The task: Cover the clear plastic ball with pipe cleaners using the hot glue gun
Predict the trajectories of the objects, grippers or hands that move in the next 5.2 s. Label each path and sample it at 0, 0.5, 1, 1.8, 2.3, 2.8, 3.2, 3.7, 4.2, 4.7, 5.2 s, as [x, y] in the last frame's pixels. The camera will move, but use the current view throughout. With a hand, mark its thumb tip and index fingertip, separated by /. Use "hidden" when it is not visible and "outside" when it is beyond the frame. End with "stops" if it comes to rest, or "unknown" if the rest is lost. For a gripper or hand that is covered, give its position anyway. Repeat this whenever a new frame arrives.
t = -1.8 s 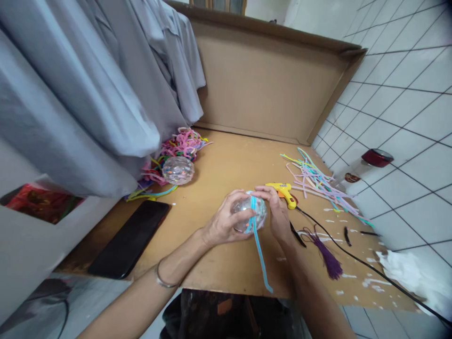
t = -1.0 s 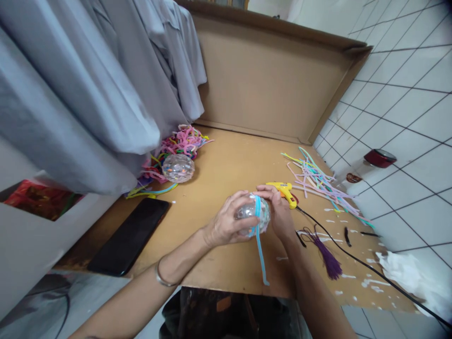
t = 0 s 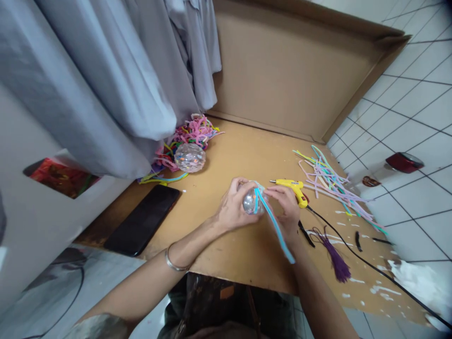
clear plastic ball: [254, 201] [253, 199] [253, 199] [254, 199] [251, 197] [246, 193] [245, 193] [246, 194] [247, 195] stops
light blue pipe cleaner: [273, 218] [275, 213] [276, 212] [272, 216] [277, 202] [263, 188] [257, 178] [258, 173] [261, 182] [266, 185] [268, 186]
yellow hot glue gun: [294, 188] [294, 188] [294, 188] [294, 188] [294, 188] [290, 186] [292, 186] [294, 175] [282, 178] stops
left hand: [258, 213]/[258, 188] [256, 211]/[257, 187] [255, 210]/[257, 187] [256, 208]/[257, 188] [256, 207]/[252, 183] [254, 201]/[245, 178] [253, 199]/[243, 178] [253, 198]/[244, 180] [255, 202]/[246, 181] [255, 204]/[247, 182] [257, 205]/[248, 182]
right hand: [265, 200]/[261, 194] [262, 202]/[257, 199] [262, 200]/[257, 197] [264, 201]/[257, 200] [269, 194]/[275, 177] [285, 188]/[300, 189] [287, 188]/[299, 191] [291, 183]/[300, 179] [279, 188]/[286, 183] stops

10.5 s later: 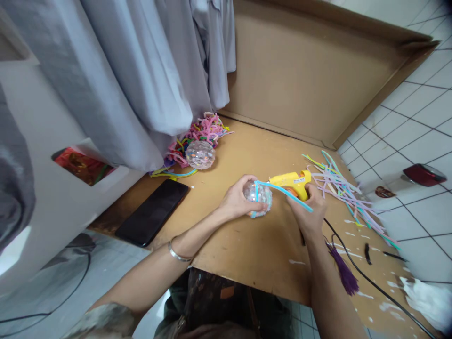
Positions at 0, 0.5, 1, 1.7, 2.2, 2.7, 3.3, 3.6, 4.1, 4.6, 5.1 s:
light blue pipe cleaner: [280, 188] [279, 190] [280, 186] [279, 199] [284, 208] [278, 212] [279, 211] [277, 213] [273, 214] stops
yellow hot glue gun: [293, 182] [292, 182] [299, 183] [294, 190] [300, 195] stops
right hand: [289, 190]/[297, 193] [287, 190]/[296, 193] [294, 190]/[301, 191] [292, 189]/[295, 188] [273, 199]/[268, 194] [272, 201]/[264, 199] [271, 202]/[265, 201] [269, 203]/[264, 203] stops

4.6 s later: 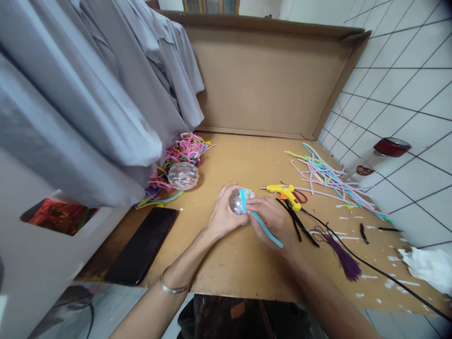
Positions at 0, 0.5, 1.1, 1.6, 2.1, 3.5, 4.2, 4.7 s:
left hand: [247, 214]/[242, 191] [247, 213]/[238, 189] [249, 213]/[243, 188] [250, 214]/[245, 193] [249, 214]/[246, 196] [252, 215]/[243, 196] [253, 214]/[248, 198] [252, 225]/[249, 198]

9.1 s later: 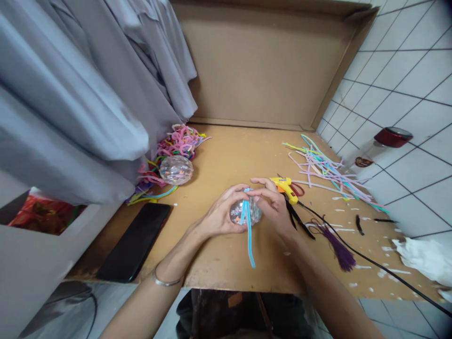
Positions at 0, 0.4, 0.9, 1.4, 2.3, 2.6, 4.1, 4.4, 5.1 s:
right hand: [254, 197]/[246, 196] [258, 192]/[247, 193] [256, 196]/[247, 197] [259, 193]/[248, 193] [259, 193]/[251, 195] [261, 186]/[260, 186] [258, 198]/[246, 200] [259, 199]/[248, 198] [259, 196]/[250, 200]

